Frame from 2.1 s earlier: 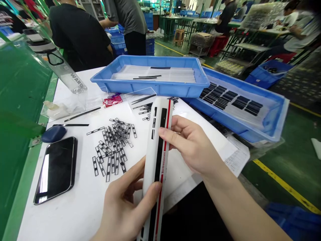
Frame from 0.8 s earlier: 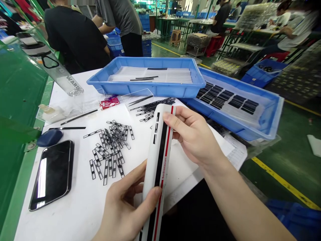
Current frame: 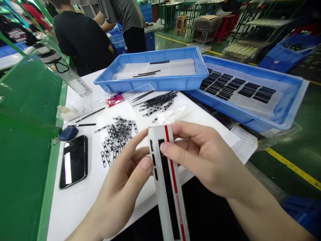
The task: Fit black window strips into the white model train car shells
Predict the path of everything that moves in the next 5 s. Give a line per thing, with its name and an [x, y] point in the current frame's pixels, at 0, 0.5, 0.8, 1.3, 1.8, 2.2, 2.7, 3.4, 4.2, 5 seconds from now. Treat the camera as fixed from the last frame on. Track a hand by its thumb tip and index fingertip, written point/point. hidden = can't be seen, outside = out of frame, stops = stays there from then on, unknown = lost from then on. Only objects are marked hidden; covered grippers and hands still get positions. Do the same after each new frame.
white model train car shell: [169, 191] [179, 214] [180, 210] [172, 211] [157, 193] [166, 190] [162, 177] [178, 226] [177, 222] [180, 211]
left hand: [148, 158]/[151, 133] [161, 153]/[153, 136] [153, 142]/[144, 130] [162, 150]/[142, 125] [140, 142]/[114, 121] [156, 153]/[143, 133] [156, 162]/[139, 130] [183, 214]/[160, 163] [187, 220]/[160, 162] [186, 215]/[173, 171]
right hand: [158, 152]/[161, 152] [167, 190]/[166, 194] [161, 190]/[161, 185] [160, 193]/[163, 188] [158, 208]/[167, 211] [165, 199]/[165, 199] [169, 203]/[170, 205] [178, 201]/[176, 190] [175, 213]/[174, 191] [179, 205]/[176, 185]

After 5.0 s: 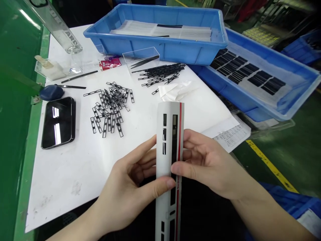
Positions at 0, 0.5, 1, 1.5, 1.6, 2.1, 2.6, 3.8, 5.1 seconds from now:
white model train car shell: [169, 174] [163, 173] [159, 171] [158, 168] [159, 169] [157, 160] [162, 163] [168, 133] [151, 124]
left hand: [174, 179]/[168, 136] [169, 174]/[163, 135] [165, 177]/[158, 136] [164, 176]/[162, 141] [164, 175]/[165, 141] [164, 166]/[163, 143] [164, 179]/[167, 148] [166, 167]/[155, 132] [134, 143]/[143, 132]
right hand: [169, 169]/[168, 151] [162, 168]/[162, 151] [166, 146]/[165, 128] [175, 143]/[180, 126] [177, 133]/[180, 128] [168, 140]/[171, 126] [166, 144]/[170, 133] [159, 163]/[158, 142] unknown

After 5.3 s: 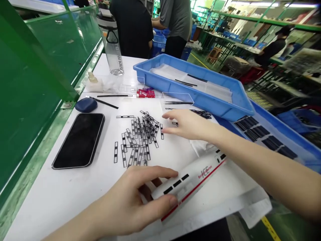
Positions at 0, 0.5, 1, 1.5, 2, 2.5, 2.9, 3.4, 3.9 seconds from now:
white model train car shell: [197, 177] [192, 174] [194, 169] [197, 167] [197, 167] [198, 169] [200, 171] [203, 171] [206, 171]
black slotted window frame: hidden hidden [170, 133] [183, 185] [180, 188] [182, 189] [183, 189] [184, 190] [186, 187]
left hand: [177, 200]/[179, 177] [175, 203]/[177, 173] [178, 200]/[177, 170] [179, 204]/[179, 174] [182, 207]/[182, 175] [181, 192]/[183, 177] [181, 190]/[184, 178] [180, 194]/[182, 178] [181, 191]/[182, 177]
right hand: [163, 129]/[161, 120] [164, 133]/[160, 120] [172, 134]/[168, 135] [196, 185]/[190, 189] [187, 182]/[187, 183] [183, 183]/[189, 180] [184, 183]/[185, 174] [186, 188]/[183, 177] [193, 182]/[185, 179]

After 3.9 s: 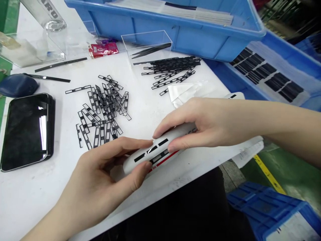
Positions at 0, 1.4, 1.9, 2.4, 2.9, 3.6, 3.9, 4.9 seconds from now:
white model train car shell: [183, 134] hidden hidden [177, 135] [181, 132] [180, 134] stops
black slotted window frame: [160, 157] hidden hidden [148, 151] stops
glossy black window strip: hidden hidden [307, 76] [218, 138] [159, 153] [197, 147] [189, 147] [198, 165]
right hand: [168, 150]/[159, 149] [283, 89]/[290, 86] [299, 64]/[295, 66] [228, 136]/[223, 123] [176, 146]/[173, 145] [211, 138]/[208, 135] [205, 138]/[204, 135] [191, 172]/[184, 167]

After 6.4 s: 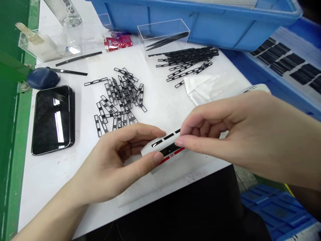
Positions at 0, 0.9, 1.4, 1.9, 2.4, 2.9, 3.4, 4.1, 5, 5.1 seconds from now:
white model train car shell: [201, 124] hidden [231, 32] [225, 49] [228, 39] [209, 42] [160, 44] [113, 65] [120, 67] [113, 67]
glossy black window strip: [170, 149] [168, 132] [170, 135] [172, 134] [168, 137] [165, 137] [154, 156] [149, 145] [149, 139] [144, 139]
left hand: [166, 159]/[167, 138] [158, 147]/[141, 116] [168, 155]/[162, 117] [168, 154]/[165, 119] [164, 152]/[162, 116] [167, 154]/[167, 120] [145, 139]/[158, 116] [153, 137]/[136, 108] [153, 133]/[137, 109] [152, 132]/[136, 107]
right hand: [175, 140]/[185, 149] [169, 145]/[174, 129] [166, 147]/[174, 129] [163, 142]/[170, 124] [167, 128]/[168, 106] [165, 119]/[165, 113] [146, 143]/[141, 137] [150, 157]/[138, 152] [151, 153]/[150, 156] [150, 156]/[142, 151]

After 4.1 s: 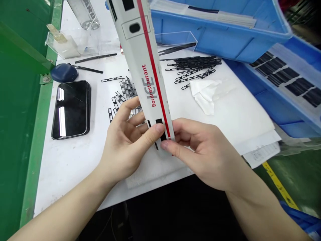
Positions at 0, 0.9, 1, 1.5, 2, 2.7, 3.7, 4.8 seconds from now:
white model train car shell: [142, 64] [146, 66] [140, 66] [147, 65] [148, 64] [149, 62] [149, 62] [149, 65]
left hand: [166, 124]/[153, 101] [167, 120]/[152, 101] [166, 120]/[152, 100] [167, 123]/[157, 101] [165, 120]/[152, 99] [167, 124]/[153, 98] [169, 123]/[151, 94] [172, 126]/[153, 97]
right hand: [161, 142]/[152, 137] [162, 140]/[161, 141] [161, 142]/[155, 137] [158, 154]/[152, 136] [157, 142]/[154, 133] [156, 141]/[157, 134] [159, 148]/[152, 132] [160, 145]/[156, 136]

